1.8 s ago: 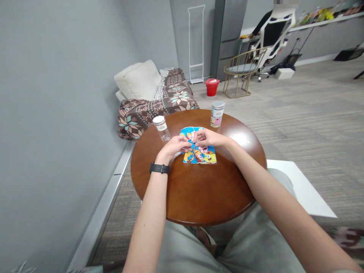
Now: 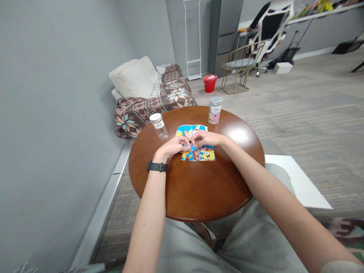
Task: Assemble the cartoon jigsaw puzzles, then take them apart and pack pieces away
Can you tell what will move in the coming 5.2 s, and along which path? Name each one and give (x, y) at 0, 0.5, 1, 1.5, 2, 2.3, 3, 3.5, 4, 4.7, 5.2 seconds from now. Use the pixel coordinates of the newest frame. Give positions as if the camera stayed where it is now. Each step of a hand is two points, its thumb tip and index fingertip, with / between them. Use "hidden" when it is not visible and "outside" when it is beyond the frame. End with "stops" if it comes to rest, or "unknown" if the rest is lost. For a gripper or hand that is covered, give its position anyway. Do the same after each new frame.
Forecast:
left hand: (190, 150)/(188, 148) (189, 147)/(189, 146) (190, 148)/(187, 144) (187, 147)/(186, 141) (180, 160)/(176, 156) (181, 159)/(176, 156) (185, 159)/(180, 157) (186, 159)/(179, 157) (181, 151)/(179, 152) (177, 150)/(177, 150) (180, 151)/(177, 152)
right hand: (197, 148)/(198, 147) (194, 144)/(197, 146) (194, 147)/(195, 148) (193, 145)/(194, 146) (194, 144)/(194, 145) (194, 143)/(194, 145) (194, 144)/(193, 145) (194, 144)/(193, 146) (194, 144)/(193, 146) (195, 135)/(189, 137) (189, 145)/(184, 147)

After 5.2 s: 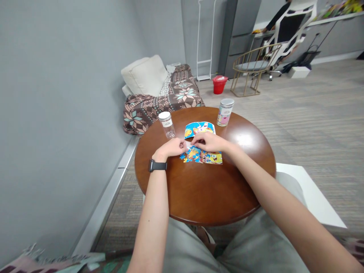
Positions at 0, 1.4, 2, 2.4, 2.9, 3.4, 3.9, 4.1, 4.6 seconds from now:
cartoon jigsaw puzzle pieces: (202, 155) (204, 156) (203, 157) (203, 157) (203, 155) (209, 156) (206, 155) (212, 156) (211, 155)
left hand: (187, 151)/(184, 151) (195, 153)/(194, 149) (189, 151)/(192, 149) (189, 150)/(191, 149) (194, 151)/(193, 150) (206, 163)/(202, 158) (198, 151)/(195, 155) (210, 155)/(207, 149) (203, 154)/(205, 151)
right hand: (196, 146)/(191, 147) (208, 156)/(200, 150) (198, 155)/(191, 150) (198, 151)/(192, 149) (200, 144)/(196, 145) (203, 141)/(200, 143) (199, 138)/(201, 143) (201, 126)/(205, 140) (204, 124)/(211, 139)

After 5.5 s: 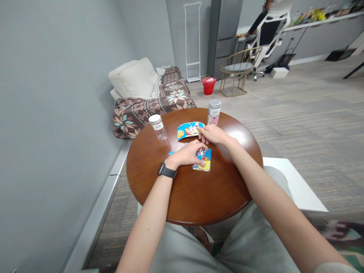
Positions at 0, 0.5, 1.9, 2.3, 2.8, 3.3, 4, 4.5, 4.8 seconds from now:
cartoon jigsaw puzzle pieces: (202, 160) (196, 159) (196, 160) (196, 159) (192, 158) (198, 159) (192, 157) (198, 158) (198, 159)
left hand: (203, 164)/(207, 151) (199, 151)/(197, 144) (196, 159)/(194, 154) (196, 162)/(193, 158) (190, 151)/(189, 151) (197, 165)/(197, 159) (187, 146)/(187, 147) (202, 162)/(201, 155) (201, 164)/(201, 155)
right hand: (194, 128)/(201, 140) (197, 147)/(197, 149) (197, 149)/(194, 148) (198, 158)/(197, 153) (196, 150)/(194, 149) (201, 158)/(198, 154) (202, 159)/(201, 157) (205, 144)/(200, 146) (207, 142)/(201, 146)

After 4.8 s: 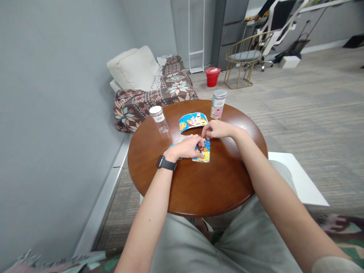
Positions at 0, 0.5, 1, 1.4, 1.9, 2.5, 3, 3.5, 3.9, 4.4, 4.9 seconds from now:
cartoon jigsaw puzzle pieces: (200, 152) (198, 152) (197, 151) (196, 151) (196, 151) (195, 151) (202, 153) (198, 153) (193, 150) stops
left hand: (202, 158)/(203, 149) (203, 151)/(201, 145) (199, 143)/(199, 143) (197, 141)/(196, 141) (196, 140)/(196, 140) (189, 136)/(191, 135) (205, 159)/(202, 153) (203, 149)/(201, 144) (195, 134)/(193, 129) (191, 134)/(189, 129) (193, 138)/(191, 133)
right hand: (209, 136)/(203, 139) (203, 139)/(203, 142) (202, 149)/(201, 146) (201, 148)/(203, 146) (199, 146)/(199, 143) (198, 144)/(200, 143) (204, 140)/(206, 143) (204, 144)/(203, 146) (197, 153)/(201, 151) (196, 144)/(203, 147) (198, 146)/(204, 148)

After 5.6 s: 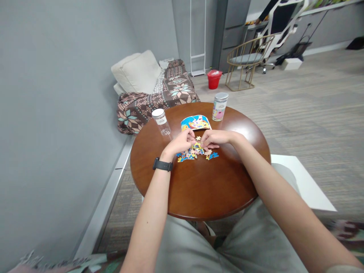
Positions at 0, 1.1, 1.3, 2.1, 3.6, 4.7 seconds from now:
left hand: (195, 144)/(193, 139) (198, 151)/(196, 145) (196, 151)/(195, 147) (195, 144)/(194, 144) (181, 163)/(178, 151) (188, 136)/(184, 139)
right hand: (203, 148)/(208, 153) (203, 149)/(203, 144) (202, 149)/(204, 146) (203, 142)/(200, 141) (197, 144)/(205, 149) (199, 143)/(198, 142)

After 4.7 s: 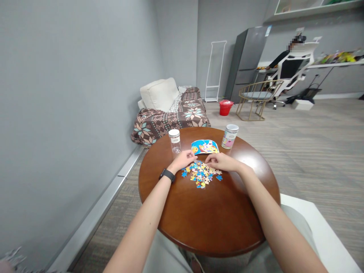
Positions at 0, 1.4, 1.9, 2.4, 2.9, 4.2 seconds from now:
left hand: (198, 157)/(193, 160) (193, 173)/(184, 168) (195, 169)/(187, 169) (193, 165)/(190, 167) stops

